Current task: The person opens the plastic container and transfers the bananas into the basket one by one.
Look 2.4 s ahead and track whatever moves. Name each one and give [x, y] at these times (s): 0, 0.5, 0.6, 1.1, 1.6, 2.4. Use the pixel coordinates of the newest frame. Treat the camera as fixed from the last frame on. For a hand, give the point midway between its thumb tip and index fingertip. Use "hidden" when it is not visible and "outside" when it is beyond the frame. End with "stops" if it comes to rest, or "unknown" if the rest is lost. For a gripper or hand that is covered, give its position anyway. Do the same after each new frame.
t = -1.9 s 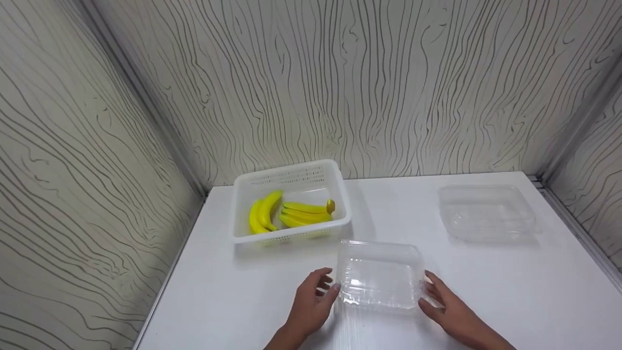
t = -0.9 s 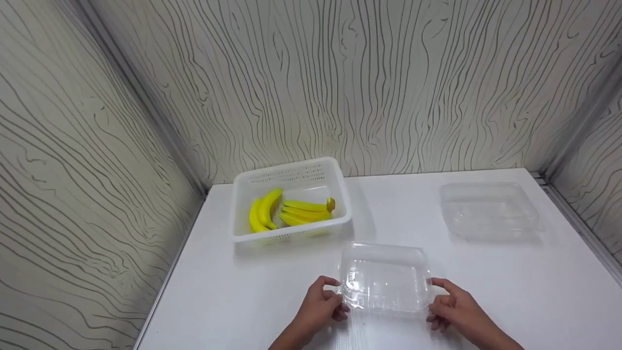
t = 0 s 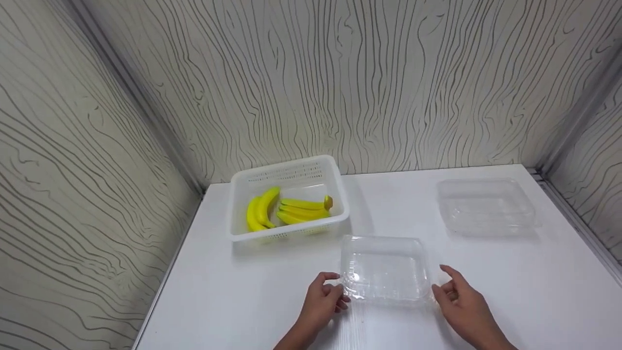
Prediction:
clear plastic clamshell container: [385, 270] [385, 269] [388, 267] [394, 250] [396, 229] [398, 207]
left hand: [349, 289] [352, 271] [358, 271] [366, 254] [369, 236] [348, 270]
right hand: [441, 283] [424, 273] [418, 276] [422, 264] [423, 246] [425, 225]

